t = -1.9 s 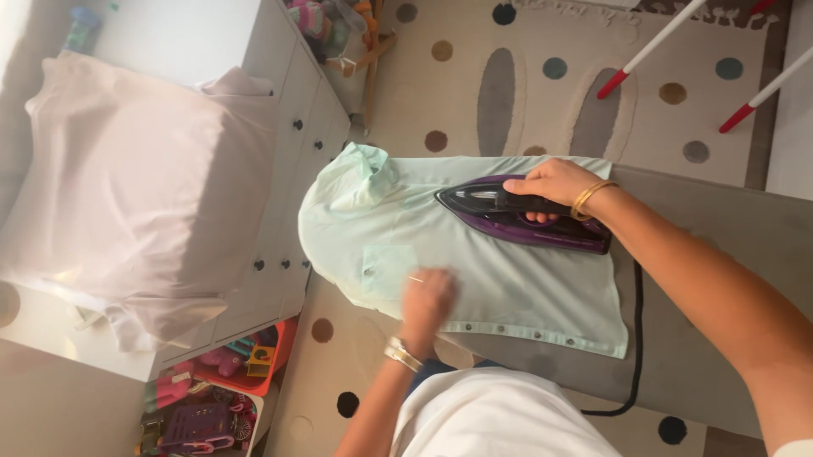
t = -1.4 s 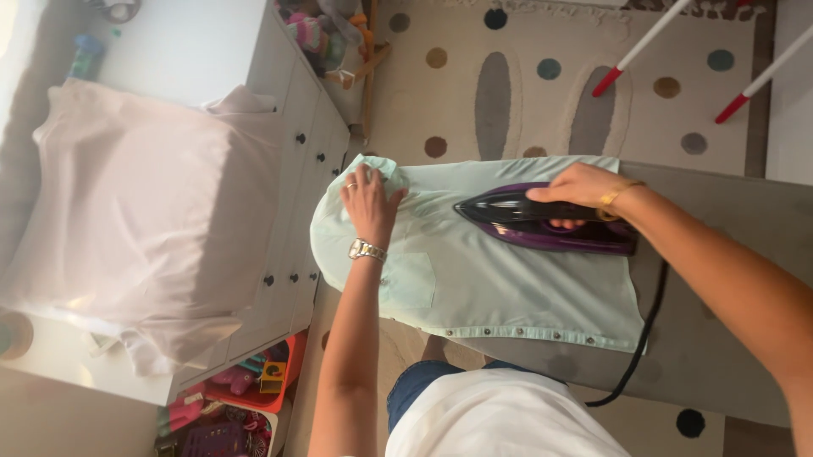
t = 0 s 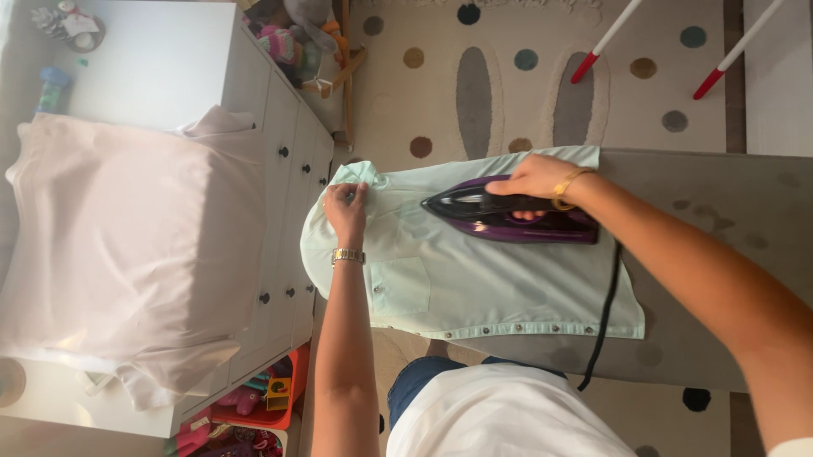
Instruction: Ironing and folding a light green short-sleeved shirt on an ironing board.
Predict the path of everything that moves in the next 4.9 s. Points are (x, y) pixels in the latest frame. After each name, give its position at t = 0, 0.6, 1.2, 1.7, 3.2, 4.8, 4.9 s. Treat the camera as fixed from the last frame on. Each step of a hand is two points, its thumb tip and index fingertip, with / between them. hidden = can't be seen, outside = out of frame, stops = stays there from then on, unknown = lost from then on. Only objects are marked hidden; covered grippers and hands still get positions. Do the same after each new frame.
light green short-sleeved shirt: (457, 251) (477, 244) (477, 244) (477, 244) (477, 244) (189, 166) (216, 203)
purple and black steam iron: (511, 211) (565, 242) (559, 258) (589, 263) (767, 266) outside outside
left hand: (365, 183)/(360, 189) (483, 309)/(483, 302) (509, 348)/(521, 336) (514, 353)/(525, 341) (302, 283)/(319, 288) outside outside
right hand: (490, 186)/(512, 208) (558, 235)/(587, 249) (558, 256)/(588, 269) (591, 264)/(612, 273) (667, 278)/(661, 278) unknown

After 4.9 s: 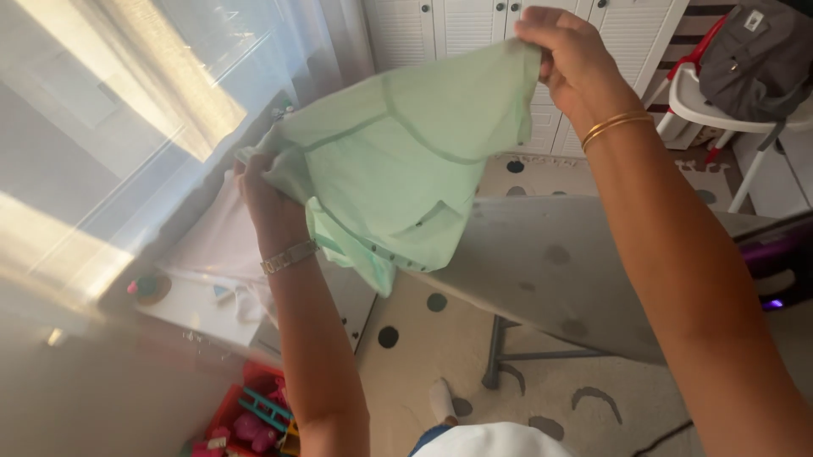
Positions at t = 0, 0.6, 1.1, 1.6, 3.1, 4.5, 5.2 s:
light green short-sleeved shirt: (394, 159) (408, 186) (415, 246) (436, 296) (505, 242) (491, 242) (490, 244)
left hand: (255, 146)/(262, 133) (237, 127)/(232, 93) (308, 135)/(294, 104) (348, 227)/(338, 202) (577, 250)/(601, 249) (564, 283)/(580, 279) (576, 277)/(584, 244)
right hand: (523, 21)/(526, 16) (597, 16)/(590, 9) (572, 151)/(579, 101) (563, 282)/(560, 260) (564, 273)/(571, 270) (560, 297)/(574, 306) (765, 373)/outside

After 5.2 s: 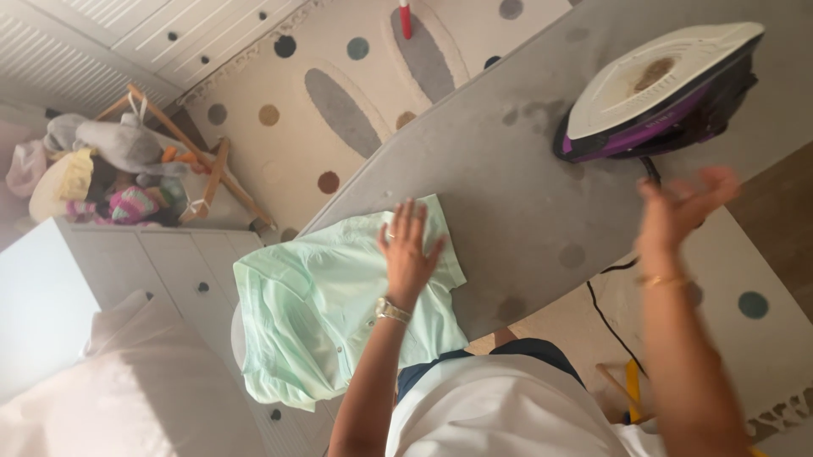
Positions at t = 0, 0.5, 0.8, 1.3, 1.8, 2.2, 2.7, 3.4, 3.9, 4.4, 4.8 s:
purple and black steam iron: (661, 96) (588, 159) (516, 265) (476, 259) (435, 257) (411, 252) (401, 227) (425, 228) (449, 276) (417, 264) (437, 270)
left hand: (444, 238)/(420, 204) (370, 219)/(357, 223) (364, 217)/(356, 225) (354, 208)/(346, 221) (358, 208)/(346, 219) (349, 205)/(339, 213) (427, 283)/(420, 277) (476, 278)/(474, 274) (460, 314)/(459, 304) (397, 333)/(393, 324) (406, 321)/(404, 315)
right hand: (642, 182)/(703, 169) (625, 157)/(625, 156) (537, 211)/(539, 241) (496, 207)/(503, 236) (452, 215)/(467, 238) (426, 215)/(443, 236) (402, 184)/(421, 205) (424, 208)/(421, 174) (451, 259)/(445, 224) (413, 241)/(417, 210) (430, 248)/(434, 217)

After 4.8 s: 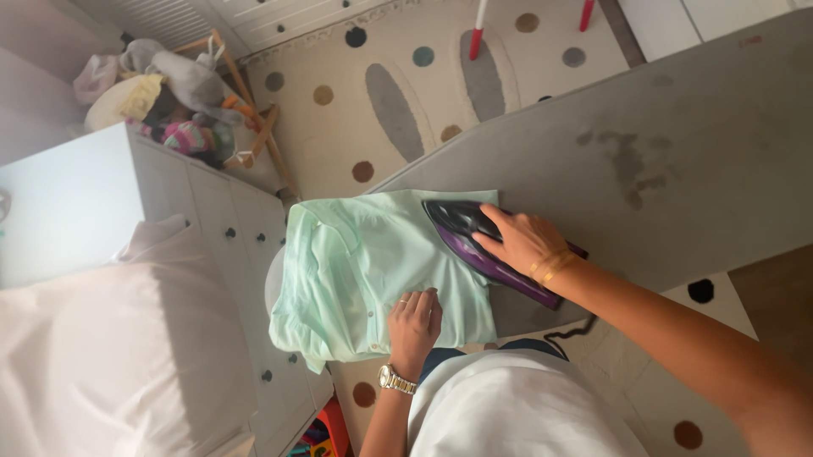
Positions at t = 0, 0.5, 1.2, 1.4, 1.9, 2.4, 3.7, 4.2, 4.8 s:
light green short-sleeved shirt: (384, 275) (384, 275) (384, 275) (384, 275) (392, 257) (344, 273) outside (71, 79) (110, 52)
purple and black steam iron: (499, 248) (512, 252) (518, 175) (604, 156) (650, 163) (671, 161) (673, 179) stops
left hand: (433, 300)/(434, 293) (432, 300)/(432, 294) (426, 314)/(426, 304) (414, 315)/(409, 303) (306, 242)/(280, 239) (267, 218)/(255, 187) outside outside outside
right hand: (479, 235)/(488, 207) (495, 244)/(503, 214) (514, 175)/(537, 150) (622, 181)/(628, 166) (656, 211)/(676, 173) (682, 202)/(712, 193) outside outside outside

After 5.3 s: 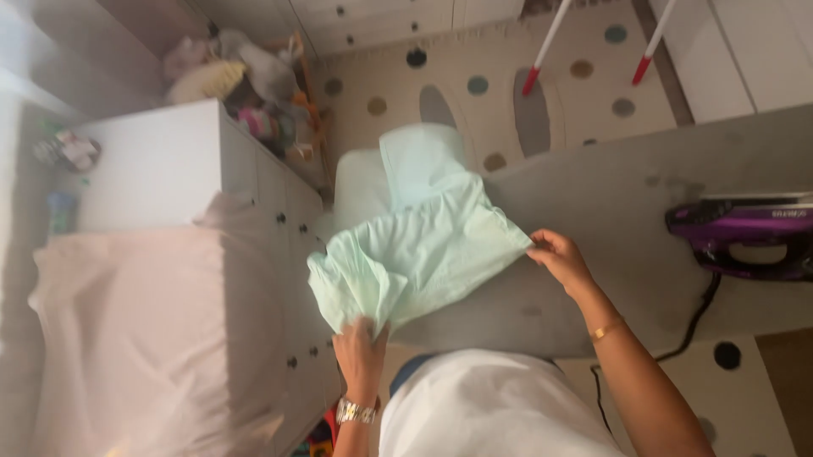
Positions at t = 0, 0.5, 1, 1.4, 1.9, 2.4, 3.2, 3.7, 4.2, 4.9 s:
light green short-sleeved shirt: (413, 235) (424, 269) (426, 274) (426, 274) (430, 269) (430, 263) (435, 269) (436, 274) (432, 275) (410, 274)
purple and black steam iron: (750, 235) (750, 235) (750, 235) (750, 235) (750, 235) (750, 235) (750, 235) (750, 235) outside (594, 280)
left hand: (389, 325)/(375, 334) (430, 330)/(419, 321) (429, 343)/(417, 338) (432, 360)/(424, 350) (520, 250)/(513, 232) (500, 203)/(500, 206) (549, 274)/(527, 221) (545, 266)/(526, 226) (417, 321)/(416, 319) (378, 347)/(381, 354)
right hand: (527, 250)/(526, 246) (531, 258)/(532, 262) (544, 266)/(542, 271) (540, 274)/(550, 279) (528, 297)/(530, 288) (542, 289)/(545, 289) (550, 285)/(557, 289) (641, 303)/(645, 309) (768, 266)/(801, 262) (545, 230)/(574, 243)

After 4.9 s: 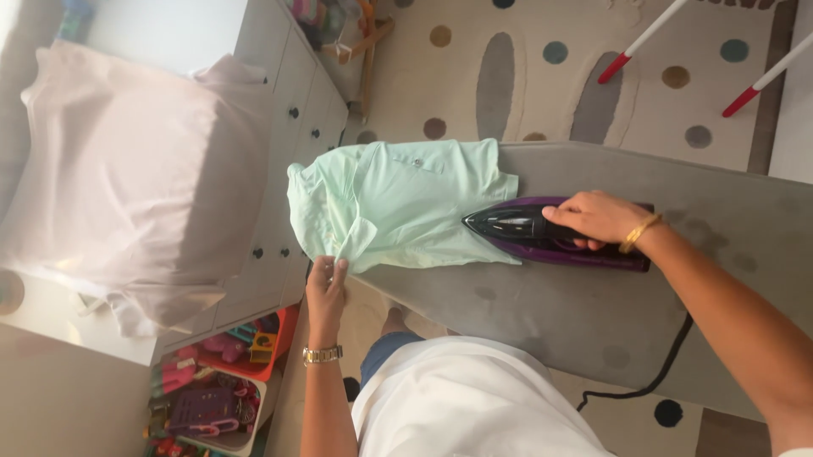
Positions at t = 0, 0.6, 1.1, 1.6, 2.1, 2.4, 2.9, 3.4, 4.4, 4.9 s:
purple and black steam iron: (559, 232) (531, 234) (551, 229) (529, 237) (520, 256) (534, 267) (557, 237) (524, 253) (463, 292) (514, 292)
left hand: (343, 261)/(343, 269) (353, 269)/(345, 271) (437, 281)/(445, 268) (433, 297)/(441, 292) (365, 261)/(352, 257) (352, 262)/(352, 265) (358, 266)/(356, 269) (352, 268)/(351, 275) (346, 271)/(341, 279) (344, 251)/(335, 239)
right hand: (545, 212)/(568, 236) (506, 232)/(534, 243) (530, 218)/(557, 236) (504, 231)/(529, 244) (495, 256)/(523, 268) (512, 265)/(540, 279) (539, 214)/(555, 239) (497, 249)/(521, 263) (418, 284)/(444, 290) (494, 286)/(509, 249)

